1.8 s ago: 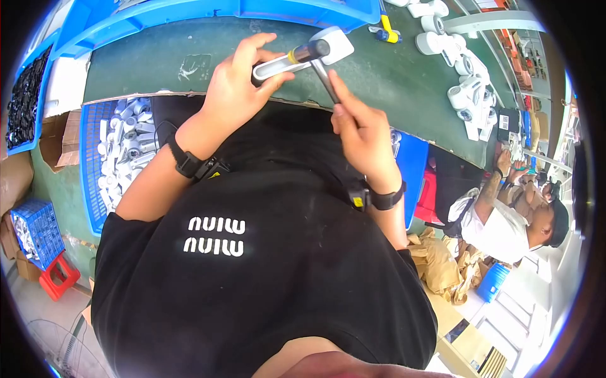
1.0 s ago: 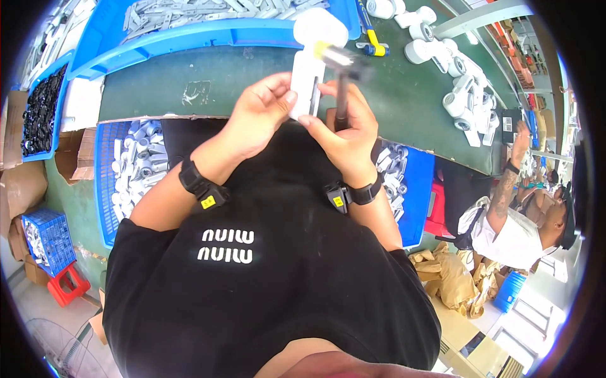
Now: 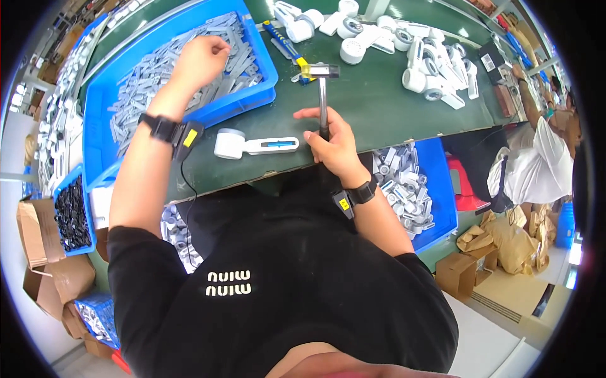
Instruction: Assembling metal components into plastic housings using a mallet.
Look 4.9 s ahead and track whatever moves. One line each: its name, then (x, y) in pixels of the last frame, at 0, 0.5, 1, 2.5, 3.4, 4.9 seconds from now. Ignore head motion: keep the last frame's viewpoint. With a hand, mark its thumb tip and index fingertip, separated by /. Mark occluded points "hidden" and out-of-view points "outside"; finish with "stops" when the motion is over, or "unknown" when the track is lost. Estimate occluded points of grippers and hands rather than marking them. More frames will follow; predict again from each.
mallet with yellow and black head: (323, 99) (327, 102) (331, 102) (306, 110) (299, 115) (413, 182)
left hand: (225, 50)/(226, 50) (244, 61)/(235, 56) (233, 39)/(225, 37) (261, 147)/(258, 140) (277, 151)/(275, 144) (277, 148)/(274, 142)
right hand: (305, 134)/(300, 116) (308, 136)/(308, 116) (310, 134)/(312, 121) (294, 137)/(296, 137) (292, 137)/(296, 138) (380, 186)/(369, 201)

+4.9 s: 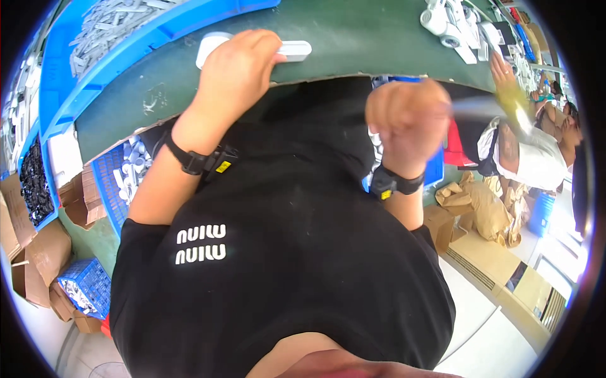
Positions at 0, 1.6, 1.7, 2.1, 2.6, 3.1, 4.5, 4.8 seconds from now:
mallet with yellow and black head: (473, 108) (512, 134) (510, 133) (506, 132) (509, 147) (348, 58) (352, 50) (289, 47)
white plastic housing with round head: (254, 50) (266, 49) (268, 49) (266, 48) (272, 48) (253, 50) (278, 35) (276, 37)
flat grey metal strip: (289, 49) hidden hidden hidden hidden (290, 49) (260, 36) (252, 41)
left hand: (278, 55)/(276, 47) (268, 52)/(272, 44) (271, 50)/(275, 42) (264, 52)/(267, 43) (272, 53)/(273, 46) (277, 54)/(276, 48) (247, 51)/(246, 40) (248, 49)/(244, 40)
right hand: (436, 102)/(412, 121) (548, 242)/(535, 224) (550, 240)/(538, 219) (550, 248)/(542, 226) (553, 239)/(549, 214) (360, 91)/(360, 55) (353, 81)/(353, 43) (322, 73)/(310, 38)

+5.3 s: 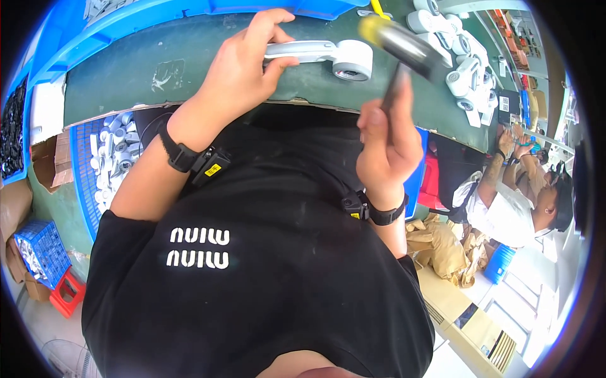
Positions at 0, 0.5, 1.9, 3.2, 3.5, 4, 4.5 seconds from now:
mallet with yellow and black head: (395, 83) (368, 85) (358, 68) (357, 58) (348, 58) (343, 54) (344, 53)
white plastic housing with round head: (322, 55) (318, 53) (335, 73) (289, 73) (291, 73) (298, 73) (281, 65)
left hand: (291, 58)/(290, 19) (307, 58)/(306, 14) (311, 103)/(332, 77) (302, 82)/(303, 58) (299, 80)/(297, 62) (297, 72)/(293, 64) (322, 83)/(321, 74)
right hand: (365, 107)/(377, 72) (359, 105)/(366, 70) (324, 87)/(332, 92) (339, 75)/(335, 73) (339, 73)/(336, 71) (335, 68)/(340, 79) (335, 66)/(339, 78)

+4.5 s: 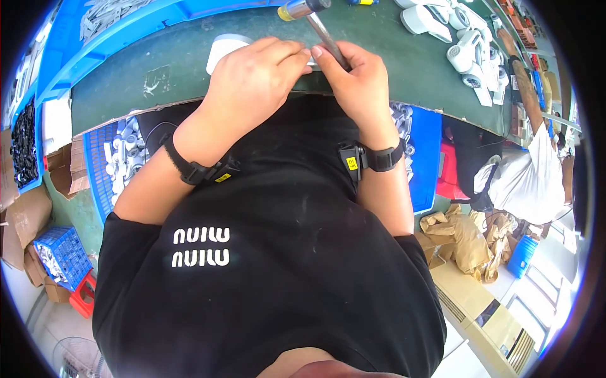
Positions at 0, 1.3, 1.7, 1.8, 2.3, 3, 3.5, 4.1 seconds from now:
mallet with yellow and black head: (324, 36) (399, 73) (351, 83) (347, 79) (334, 72) (339, 60) (367, 64) (318, 64)
white plastic housing with round head: (260, 57) (269, 55) (295, 59) (293, 58) (298, 59) (295, 49) (292, 49) (287, 49)
flat grey metal strip: hidden (314, 58) (275, 54) (269, 53) (280, 52) (276, 44) (269, 47) (266, 47)
left hand: (303, 68)/(300, 60) (292, 66)/(298, 54) (247, 66)/(259, 60) (254, 62)/(255, 56) (258, 61)/(264, 51) (261, 56)/(262, 48) (268, 59)/(257, 29) (268, 58)/(251, 20)
right hand: (315, 50)/(324, 62) (384, 100)/(392, 71) (354, 106)/(353, 74) (350, 102)/(349, 70) (360, 109)/(358, 58) (350, 98)/(353, 53) (346, 92)/(340, 40) (320, 101)/(303, 56)

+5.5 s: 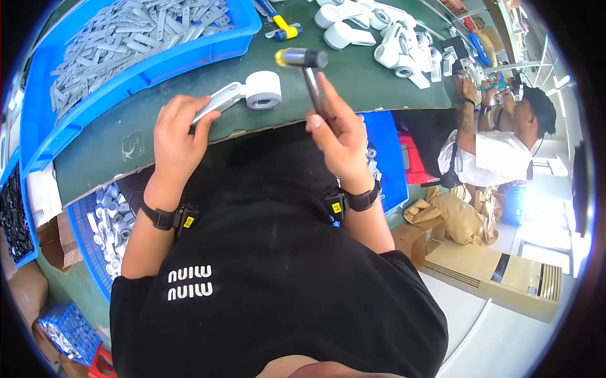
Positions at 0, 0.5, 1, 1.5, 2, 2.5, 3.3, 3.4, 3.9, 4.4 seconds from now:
mallet with yellow and black head: (313, 90) (373, 24) (314, 45) (326, 52) (327, 57) (292, 68) (320, 69) (320, 70) (312, 58) (311, 58)
white plastic housing with round head: (241, 94) (104, 199) hidden hidden hidden hidden hidden hidden hidden hidden
white plastic housing with round head: (347, 36) (350, 37) (296, 59) (251, 76) (250, 81) (234, 100) (235, 98) (235, 98) (248, 97) (242, 94)
left hand: (215, 113)/(206, 103) (74, 202)/(85, 199) (98, 249)/(102, 251) (155, 189)/(140, 202) (241, 96)/(220, 79) (202, 84)/(176, 89) (152, 31)/(153, 23) (147, 33)/(150, 25) (242, 96)/(253, 83) (244, 100)/(237, 67)
right hand: (309, 119)/(312, 83) (355, 41)/(368, 33) (303, 63)/(306, 46) (310, 74)/(301, 61) (302, 82)/(305, 60) (281, 101)/(279, 77) (296, 94)/(294, 77) (297, 94)/(295, 77) (290, 81)/(275, 77) (289, 80)/(282, 81)

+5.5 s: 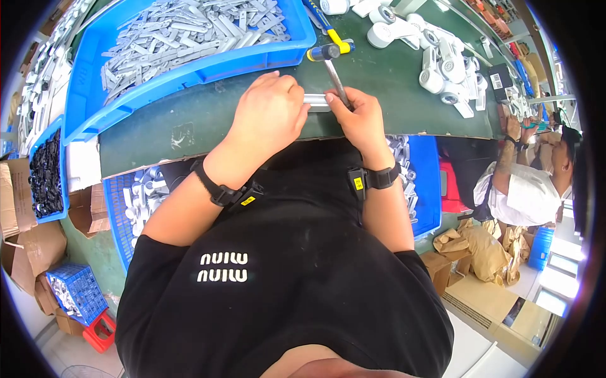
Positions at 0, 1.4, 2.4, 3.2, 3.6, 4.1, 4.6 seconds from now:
mallet with yellow and black head: (335, 79) (361, 112) (322, 97) (306, 106) (341, 91) (354, 87) (353, 86)
white plastic housing with round head: (294, 102) (290, 101) (298, 90) (291, 93) (295, 91) (253, 99) (255, 106)
flat grey metal strip: (314, 99) (321, 101) (283, 95) (267, 104) (272, 101) hidden hidden
left hand: (299, 103)/(295, 97) (305, 105)/(305, 103) (271, 110)/(274, 96) (274, 109)/(260, 79) (270, 112)/(263, 80) (276, 103)/(280, 69) (268, 15)/(263, 12)
right hand: (329, 97)/(329, 99) (359, 139)/(360, 109) (336, 122)/(332, 87) (322, 135)/(309, 100) (332, 119)/(329, 82) (350, 109)/(350, 78) (340, 110)/(337, 85)

